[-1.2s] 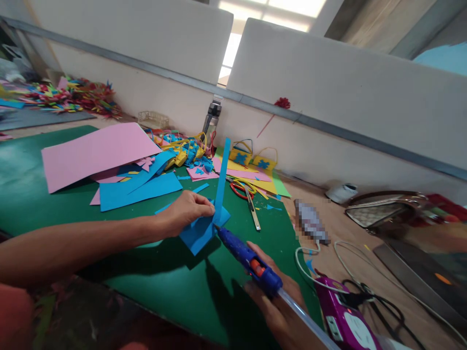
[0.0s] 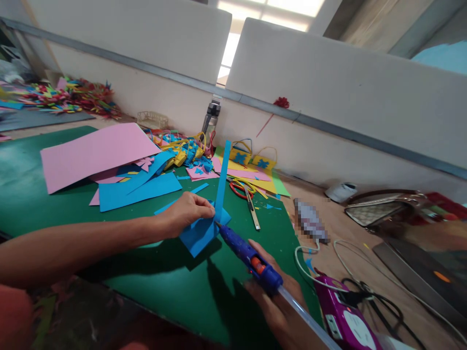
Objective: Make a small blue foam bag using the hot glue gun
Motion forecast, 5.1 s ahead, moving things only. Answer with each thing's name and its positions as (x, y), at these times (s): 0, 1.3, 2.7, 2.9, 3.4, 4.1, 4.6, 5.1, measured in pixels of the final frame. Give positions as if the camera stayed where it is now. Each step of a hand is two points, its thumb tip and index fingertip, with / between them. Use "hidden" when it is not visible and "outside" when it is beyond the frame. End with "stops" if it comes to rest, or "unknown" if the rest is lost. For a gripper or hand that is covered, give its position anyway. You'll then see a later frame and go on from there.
blue hot glue gun: (252, 261) hidden (312, 264) stops
small blue foam bag: (203, 229) (203, 223) (217, 235) (218, 241) (220, 246) (221, 246) (224, 246) (222, 252)
long blue foam strip: (223, 180) (219, 177) (313, 200) (332, 210) (331, 211) (321, 209) (314, 208) (313, 205)
left hand: (215, 214)/(213, 217) (214, 208)/(211, 211) (223, 236)/(223, 241) (224, 238)/(226, 227) (226, 245)/(228, 225) (227, 248)/(231, 227) (231, 250)/(237, 238) (236, 243)/(231, 248)

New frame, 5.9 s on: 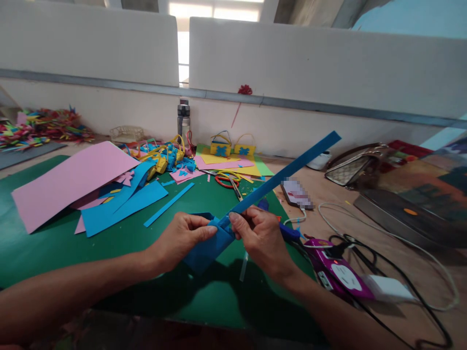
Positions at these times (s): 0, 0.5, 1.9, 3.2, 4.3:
small blue foam bag: (209, 243) (208, 244) (207, 241) (210, 237) (207, 231)
long blue foam strip: (279, 178) (281, 178) (306, 176) (220, 284) (198, 288)
left hand: (220, 230)/(217, 239) (219, 228)/(214, 243) (220, 226)/(214, 236) (216, 218)/(215, 216) (216, 213)/(213, 215)
right hand: (230, 212)/(235, 231) (232, 211)/(239, 234) (226, 216)/(227, 229) (227, 229)/(214, 223) (221, 238)/(207, 232)

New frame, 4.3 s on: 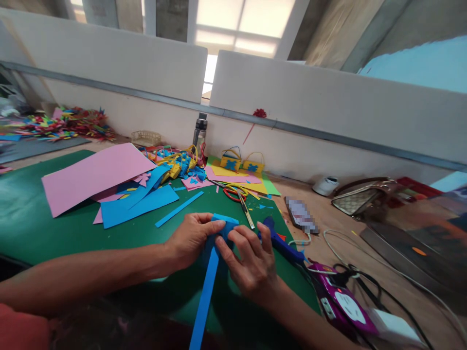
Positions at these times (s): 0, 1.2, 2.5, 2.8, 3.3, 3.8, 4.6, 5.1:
small blue foam bag: (219, 239) (222, 235) (220, 233) (222, 232) (216, 221) (218, 211) stops
long blue foam strip: (207, 292) (206, 289) (195, 290) (194, 290) (211, 259) (217, 250) (229, 256) (232, 256)
left hand: (230, 223)/(225, 225) (223, 213)/(216, 226) (230, 225)/(224, 227) (226, 219)/(218, 228) (221, 201)/(213, 204) (219, 190)/(215, 190) (222, 209)/(218, 214) (226, 215)/(218, 218)
right hand: (231, 247)/(218, 240) (227, 260)/(215, 246) (224, 261)/(211, 248) (224, 257)/(213, 246) (227, 247)/(219, 244) (215, 248)/(218, 261) (224, 238)/(224, 250) (224, 237)/(226, 249)

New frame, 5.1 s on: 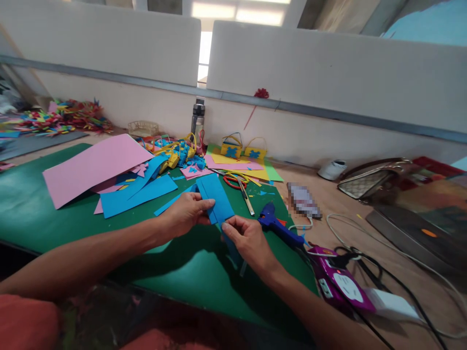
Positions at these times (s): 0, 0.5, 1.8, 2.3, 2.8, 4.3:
small blue foam bag: (215, 198) (215, 199) (199, 177) (199, 159) (205, 152) (223, 179)
long blue foam strip: (229, 241) (229, 242) (218, 211) (218, 189) (225, 181) (218, 218)
red and yellow handled scissors: (233, 180) (233, 180) (233, 180) (233, 180) (233, 180) (286, 227)
slim craft knife: (247, 199) (247, 199) (247, 199) (243, 188) (221, 190) (227, 205)
left hand: (222, 201)/(215, 204) (223, 206)/(217, 203) (206, 185)/(199, 183) (208, 168)/(202, 164) (215, 160)/(210, 157) (223, 190)/(220, 185)
right hand: (221, 222)/(224, 234) (221, 223)/(224, 235) (223, 228)/(225, 239) (233, 202)/(233, 202) (227, 196)/(229, 189) (275, 240)/(267, 223)

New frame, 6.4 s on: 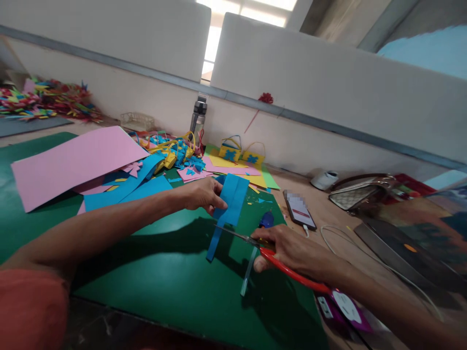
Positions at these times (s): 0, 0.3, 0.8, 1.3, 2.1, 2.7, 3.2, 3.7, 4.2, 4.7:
small blue foam bag: (231, 199) (230, 190) (221, 178) (221, 202) (229, 213) (232, 218) (221, 233) (216, 241) (222, 243) (223, 239)
long blue foam strip: (215, 241) (212, 258) stops
red and yellow handled scissors: (268, 249) (265, 247) (232, 203) (254, 212) stops
left hand: (226, 208)/(223, 205) (225, 197)/(223, 193) (228, 189)/(223, 183) (223, 209)/(218, 196) (232, 219)/(219, 195) (228, 217)/(225, 194) (211, 220)/(234, 210) (209, 240)/(232, 239) (211, 242)/(237, 245) (219, 236)/(238, 239)
right hand: (247, 265)/(257, 254) (248, 254)/(257, 249) (226, 194)/(228, 187) (237, 217)/(233, 206) (242, 240)/(230, 232) (253, 242)/(237, 229) (246, 245)/(238, 234) (241, 245)/(232, 237) stops

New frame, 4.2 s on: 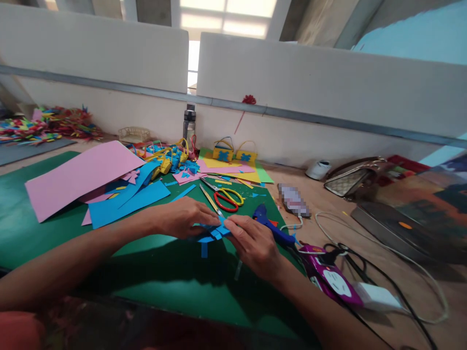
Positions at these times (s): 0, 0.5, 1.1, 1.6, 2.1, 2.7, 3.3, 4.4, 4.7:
small blue foam bag: (212, 230) (212, 227) (203, 223) (199, 224) (194, 233) (195, 243) (196, 245) (206, 231) (205, 227)
red and yellow handled scissors: (224, 196) (224, 196) (224, 196) (218, 192) (258, 207) (270, 253) (268, 254) (227, 193) hidden
left hand: (203, 231)/(225, 231) (208, 225)/(226, 226) (209, 215)/(213, 221) (209, 209)/(201, 219) (208, 215)/(204, 225) (211, 229)/(219, 231) (211, 232)/(216, 238) (205, 220)/(218, 222) (202, 214)/(217, 216)
right hand: (228, 232)/(222, 222) (228, 231)/(222, 222) (228, 208)/(223, 201) (218, 192)/(220, 187) (247, 211)/(245, 191) (256, 267)/(252, 233) (252, 264)/(249, 233) (224, 190)/(226, 183) unknown

